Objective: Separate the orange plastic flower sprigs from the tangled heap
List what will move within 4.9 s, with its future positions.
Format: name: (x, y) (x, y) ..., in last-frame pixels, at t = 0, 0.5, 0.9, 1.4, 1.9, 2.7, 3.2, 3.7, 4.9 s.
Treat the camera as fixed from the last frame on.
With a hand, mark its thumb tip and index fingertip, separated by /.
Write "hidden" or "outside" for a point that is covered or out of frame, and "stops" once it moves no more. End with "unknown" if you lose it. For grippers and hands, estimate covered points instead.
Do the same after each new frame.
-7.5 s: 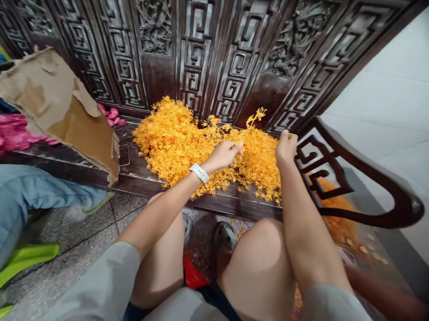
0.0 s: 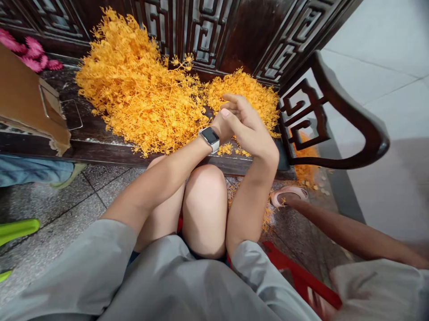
orange plastic flower sprig: hidden hidden hidden (206, 61) (195, 56) (243, 111) (187, 32) (240, 66) (222, 35)
right hand: (222, 113)/(217, 97) (219, 117)/(217, 102) (239, 100)/(232, 91) (221, 97)/(223, 94) (246, 88)/(235, 97) (318, 77)/(297, 85) (347, 110)/(319, 108) (271, 83)/(244, 96) (266, 125)/(257, 125)

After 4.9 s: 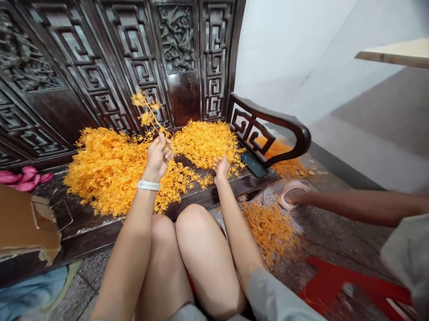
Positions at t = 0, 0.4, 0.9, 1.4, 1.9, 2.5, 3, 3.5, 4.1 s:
orange plastic flower sprig: (154, 120) (177, 132) (198, 131) (197, 136) (164, 135) (193, 151) (168, 136) (149, 131) (158, 132)
left hand: (162, 125)/(168, 141) (188, 128)/(194, 142) (214, 142)/(206, 154) (206, 146)/(199, 157) (167, 133)/(169, 144) (195, 147)/(183, 159) (176, 133)/(169, 150) (154, 131)/(150, 151) (164, 128)/(169, 141)
right hand: (224, 149)/(217, 152) (205, 134)/(186, 139) (223, 133)/(210, 134) (231, 135)/(224, 142) (225, 138)/(223, 148) (199, 140)/(194, 146) (192, 146)/(198, 160) (215, 146)/(211, 144) (185, 144)/(185, 152)

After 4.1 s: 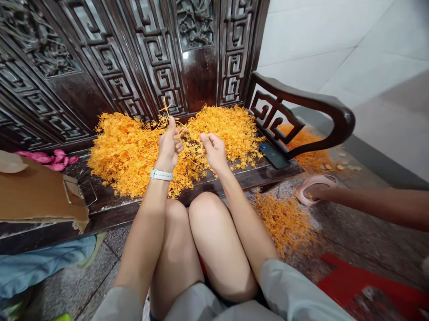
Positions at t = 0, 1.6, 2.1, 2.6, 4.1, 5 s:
orange plastic flower sprig: (172, 120) (174, 121) (205, 141) (146, 127) hidden hidden
left hand: (178, 116)/(183, 131) (190, 117)/(191, 125) (216, 127)/(209, 136) (157, 118)/(160, 130) (181, 156)/(181, 148) (184, 157)/(165, 139)
right hand: (200, 133)/(199, 143) (227, 134)/(212, 130) (231, 126)/(229, 142) (241, 120)/(232, 145) (261, 210)/(265, 201) (205, 124)/(205, 128)

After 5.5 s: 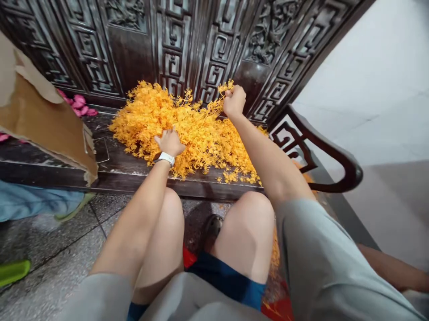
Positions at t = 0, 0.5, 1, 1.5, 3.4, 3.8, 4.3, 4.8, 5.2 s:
orange plastic flower sprig: (214, 105) (214, 76) (213, 29) outside hidden (235, 141) (237, 141) (238, 133) (233, 143)
left hand: (182, 144)/(178, 131) (178, 141)/(175, 139) (152, 139)/(147, 125) (165, 150)/(161, 137) unknown

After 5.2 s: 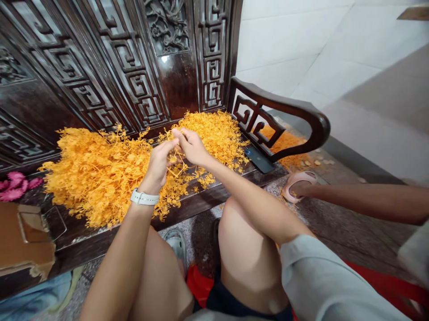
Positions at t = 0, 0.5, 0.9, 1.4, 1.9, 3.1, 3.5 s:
orange plastic flower sprig: (176, 153) (174, 152) (177, 162) (174, 162) (150, 142) (176, 139) (181, 150)
left hand: (180, 138)/(179, 146) (167, 134)/(162, 143) (161, 134)/(161, 152) (169, 138)/(164, 146) (139, 131)/(157, 136) (184, 132)/(180, 136) (179, 130)/(178, 137)
right hand: (172, 129)/(180, 142) (169, 118)/(175, 139) (177, 111)/(188, 138) (218, 88)/(215, 114) (215, 116)/(217, 130) (182, 122)/(185, 133) (178, 120)/(183, 135)

